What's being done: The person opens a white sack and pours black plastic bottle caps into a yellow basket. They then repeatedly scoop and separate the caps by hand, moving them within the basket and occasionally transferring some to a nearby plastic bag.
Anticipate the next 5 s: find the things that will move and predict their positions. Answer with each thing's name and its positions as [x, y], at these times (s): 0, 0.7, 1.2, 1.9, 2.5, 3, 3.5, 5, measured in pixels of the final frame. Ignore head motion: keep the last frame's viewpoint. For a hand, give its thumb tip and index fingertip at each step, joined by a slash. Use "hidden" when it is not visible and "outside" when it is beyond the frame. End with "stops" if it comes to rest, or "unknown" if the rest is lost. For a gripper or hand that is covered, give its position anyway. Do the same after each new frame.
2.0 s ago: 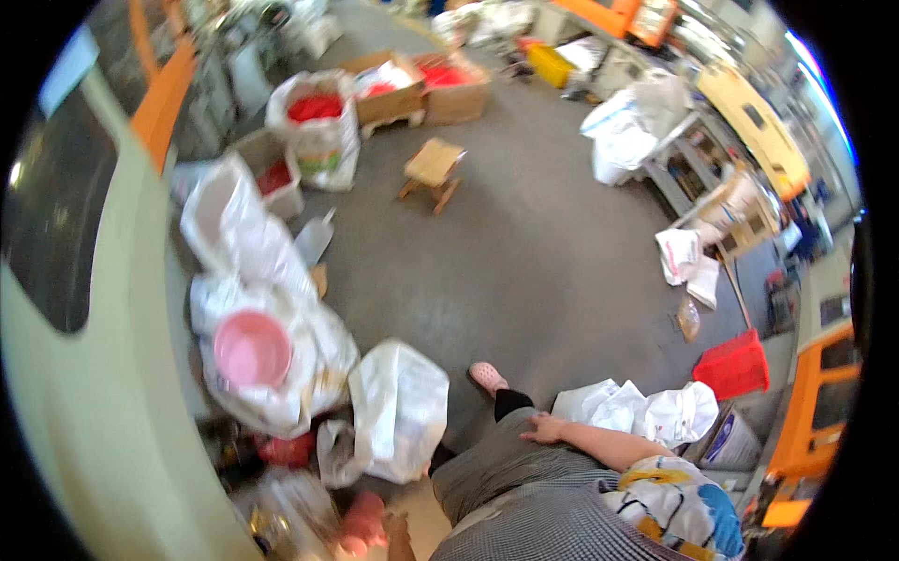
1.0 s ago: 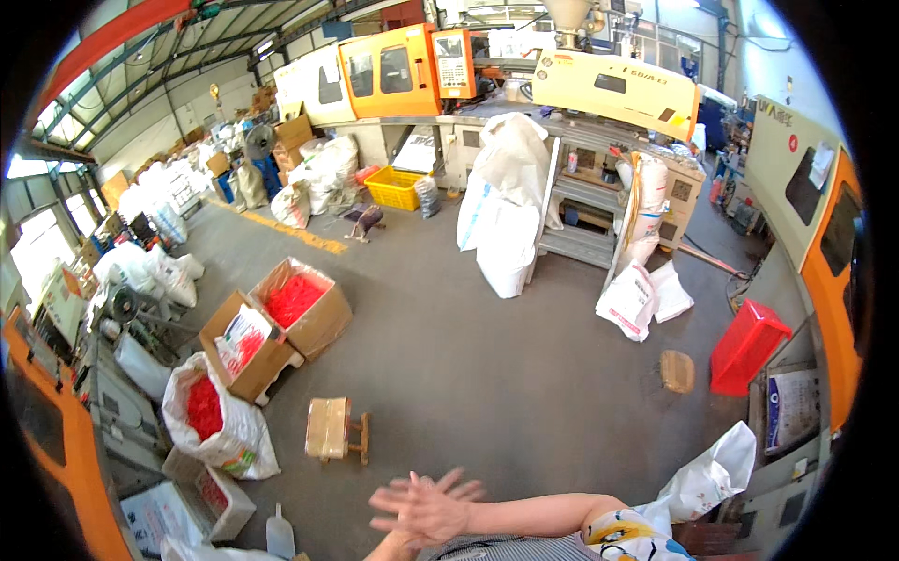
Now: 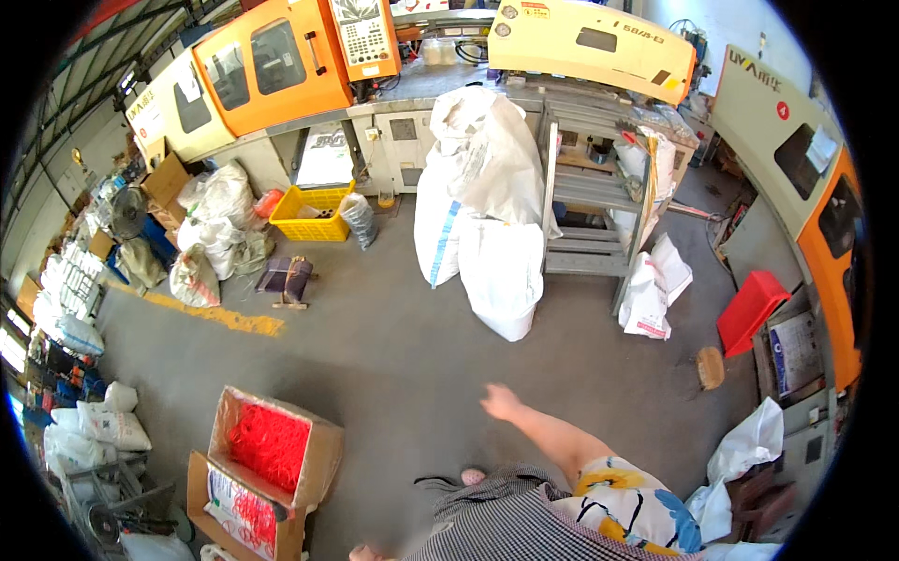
white woven sack with printed text: [501, 224] [501, 224] [519, 192] [522, 179] [495, 157] [428, 162] [378, 211] [366, 298]
left hand: [371, 533]/[373, 539] [304, 296]/[306, 300] [371, 230]/[370, 234] [466, 162]/[462, 159] [423, 131]/[425, 134] [347, 134]/[352, 134] [315, 186]/[318, 186] [365, 279]/[364, 290]
right hand: [493, 404]/[497, 392] [477, 227]/[492, 212] [527, 166]/[537, 160] [532, 144]/[538, 138] [513, 124]/[518, 112] [441, 111]/[444, 100] [394, 161]/[398, 160] [382, 259]/[354, 244]

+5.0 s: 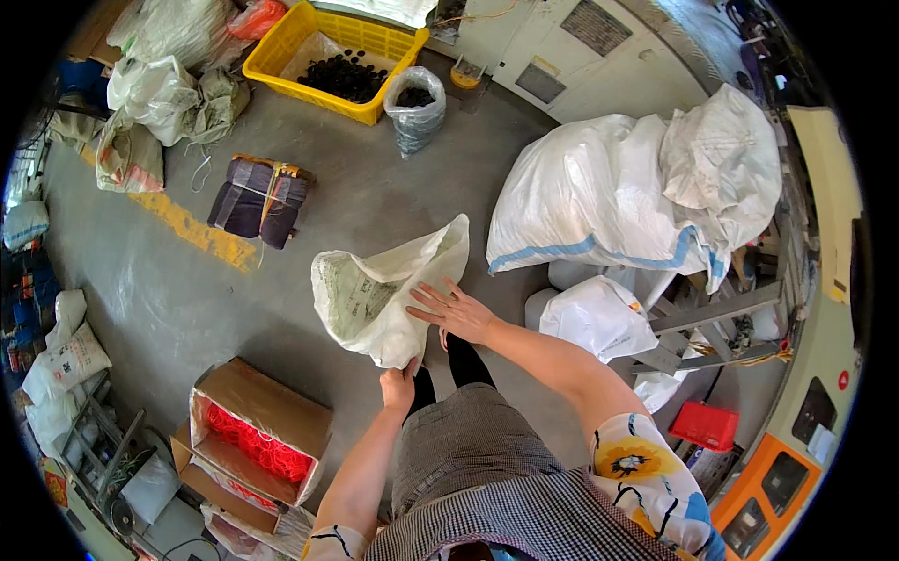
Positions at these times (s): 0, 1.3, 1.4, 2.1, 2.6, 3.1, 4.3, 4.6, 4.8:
white woven sack with printed text: [386, 292] [371, 294] [372, 296] [387, 278] [400, 280] [397, 308] [392, 338] [396, 347] [407, 342]
left hand: [412, 359]/[406, 371] [382, 365]/[380, 352] [395, 351]/[398, 343] [407, 320]/[414, 313] [378, 323]/[383, 321] [319, 368]/[320, 370] [336, 416]/[333, 412] [355, 370]/[327, 331] [351, 356]/[340, 338]
right hand: [453, 338]/[410, 306] [406, 289]/[390, 283] [412, 297]/[396, 289] [415, 322]/[420, 302] [446, 302]/[447, 313] [469, 308]/[483, 306] [439, 292]/[434, 282] [441, 300]/[437, 292] [442, 299]/[442, 288]

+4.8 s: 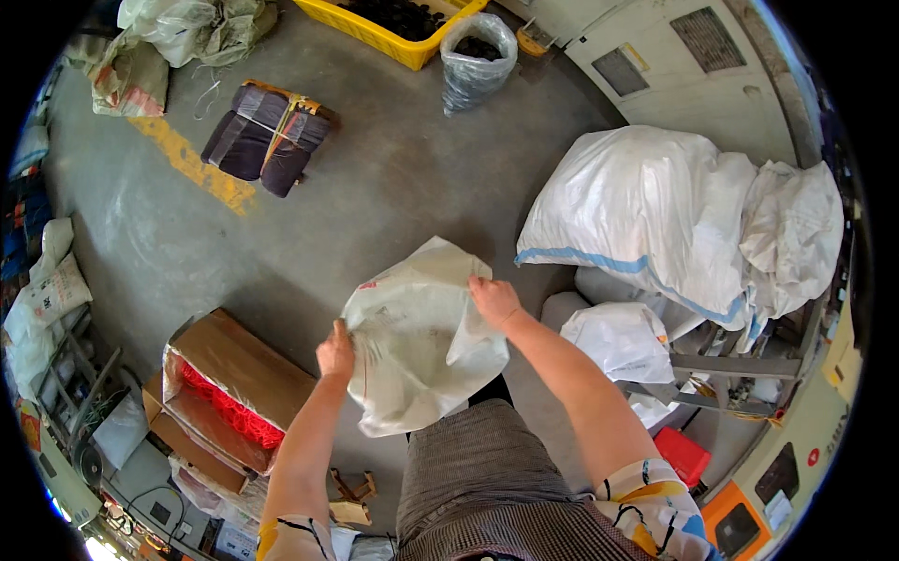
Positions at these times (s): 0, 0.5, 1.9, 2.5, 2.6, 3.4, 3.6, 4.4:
white woven sack with printed text: [421, 337] [427, 322] [384, 269] [392, 268] [393, 271] [400, 279] [409, 274] [389, 277]
left hand: [352, 340]/[342, 317] [333, 326]/[334, 319] [327, 315]/[328, 305] [358, 344]/[356, 342] [350, 348]/[349, 346] [401, 333]/[394, 316] [411, 335]/[407, 318] [333, 304]/[333, 284]
right hand: [472, 294]/[475, 282] [487, 329]/[503, 277] [473, 292]/[465, 288] [440, 270]/[466, 249] [454, 266]/[477, 246] [452, 309]/[467, 279] [421, 325]/[410, 304] [464, 296]/[452, 284]

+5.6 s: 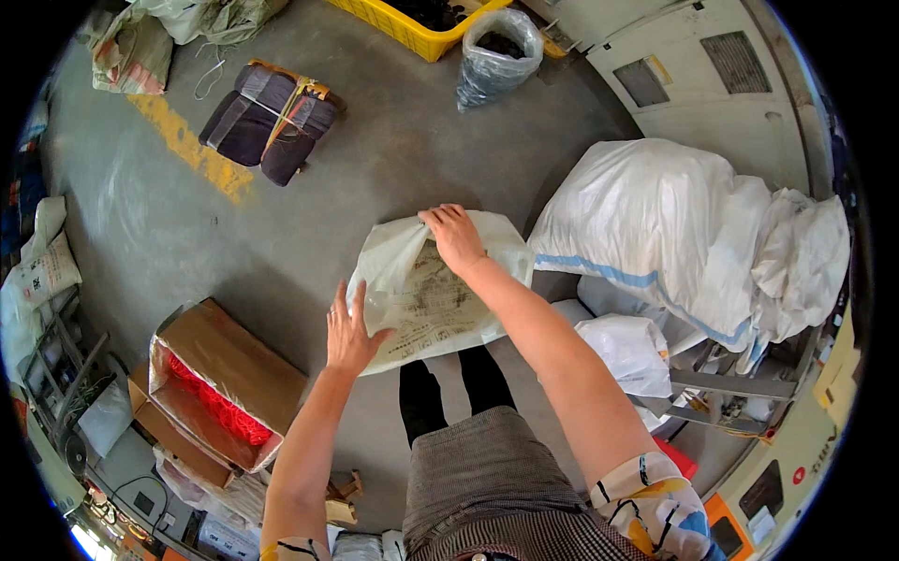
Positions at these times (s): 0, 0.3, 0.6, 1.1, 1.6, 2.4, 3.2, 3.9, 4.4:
white woven sack with printed text: [435, 288] [440, 282] [442, 277] [453, 288] [435, 286] [458, 273] [447, 257] [173, 10] hidden
left hand: [375, 324]/[369, 298] [370, 293]/[359, 280] [366, 288]/[355, 292] [380, 272]/[371, 274] [347, 261]/[342, 265] [354, 262]/[342, 260] [320, 269]/[316, 277] unknown
right hand: [431, 223]/[428, 219] [413, 279]/[417, 273] [397, 253]/[396, 255] [414, 270]/[417, 267] [481, 283]/[480, 263] [527, 294]/[555, 289] [510, 279]/[522, 259] outside unknown

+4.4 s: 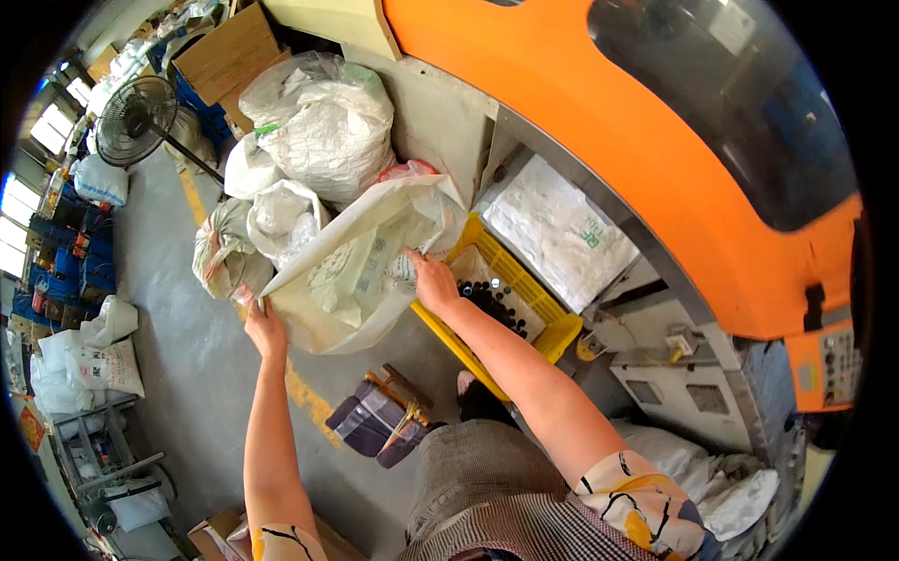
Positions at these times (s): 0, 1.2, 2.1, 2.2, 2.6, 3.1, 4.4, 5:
white woven sack with printed text: [362, 262] [398, 226] [414, 213] [409, 216] stops
left hand: [268, 296]/[264, 300] [339, 204]/[333, 210] [369, 179]/[381, 164] [367, 188]/[380, 170] [414, 271]/[422, 241] [431, 329]/[435, 314] [453, 313]/[468, 298] [452, 302]/[463, 290]
right hand: [423, 269]/[409, 246] [417, 245]/[413, 236] [440, 255]/[443, 230] [437, 254]/[444, 230] [428, 287]/[428, 288] [460, 353]/[465, 359] [494, 322]/[509, 312] [512, 312]/[528, 304]

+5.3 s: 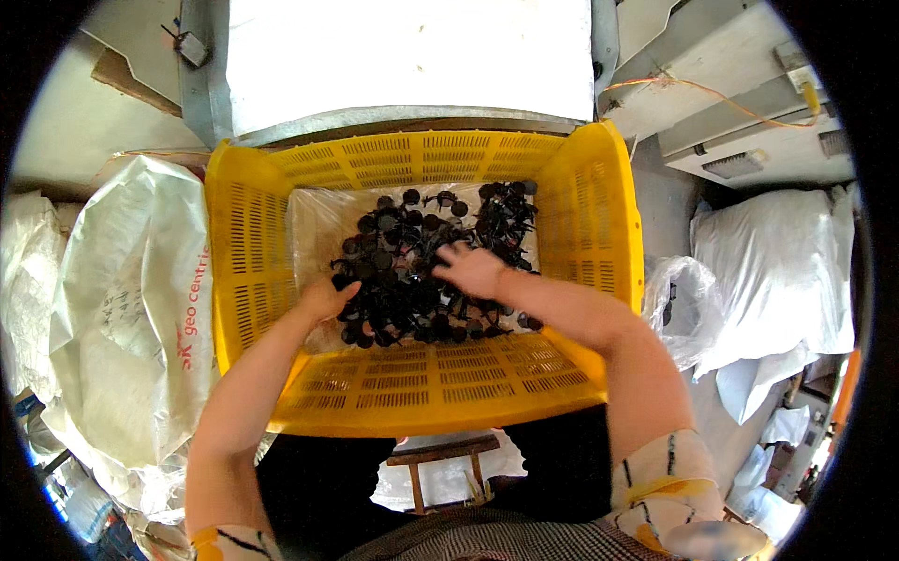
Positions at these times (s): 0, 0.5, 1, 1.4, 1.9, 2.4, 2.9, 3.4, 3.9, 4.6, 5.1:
pile of black plastic caps: [431, 266] [446, 262] [444, 261] [439, 265] [440, 241] [447, 246] [437, 259] [426, 256] [424, 260] [438, 262] [432, 258]
left hand: [355, 291]/[322, 273] [446, 244]/[429, 227] [435, 200]/[406, 196] [395, 272]/[367, 282] [404, 194]/[380, 206] [399, 199]/[406, 209] [431, 288]/[394, 275] [411, 232]/[390, 233] [400, 253]/[375, 239] [368, 264]/[354, 242] [368, 343]/[358, 311]
right hand: [456, 272]/[430, 257] [465, 252]/[464, 211] [442, 226]/[456, 193] [464, 280]/[486, 253] [471, 209]/[486, 193] [457, 195]/[455, 193] [482, 300]/[448, 280] [422, 299]/[407, 246] [426, 254]/[424, 215] [397, 279]/[391, 223] [403, 277]/[389, 235]

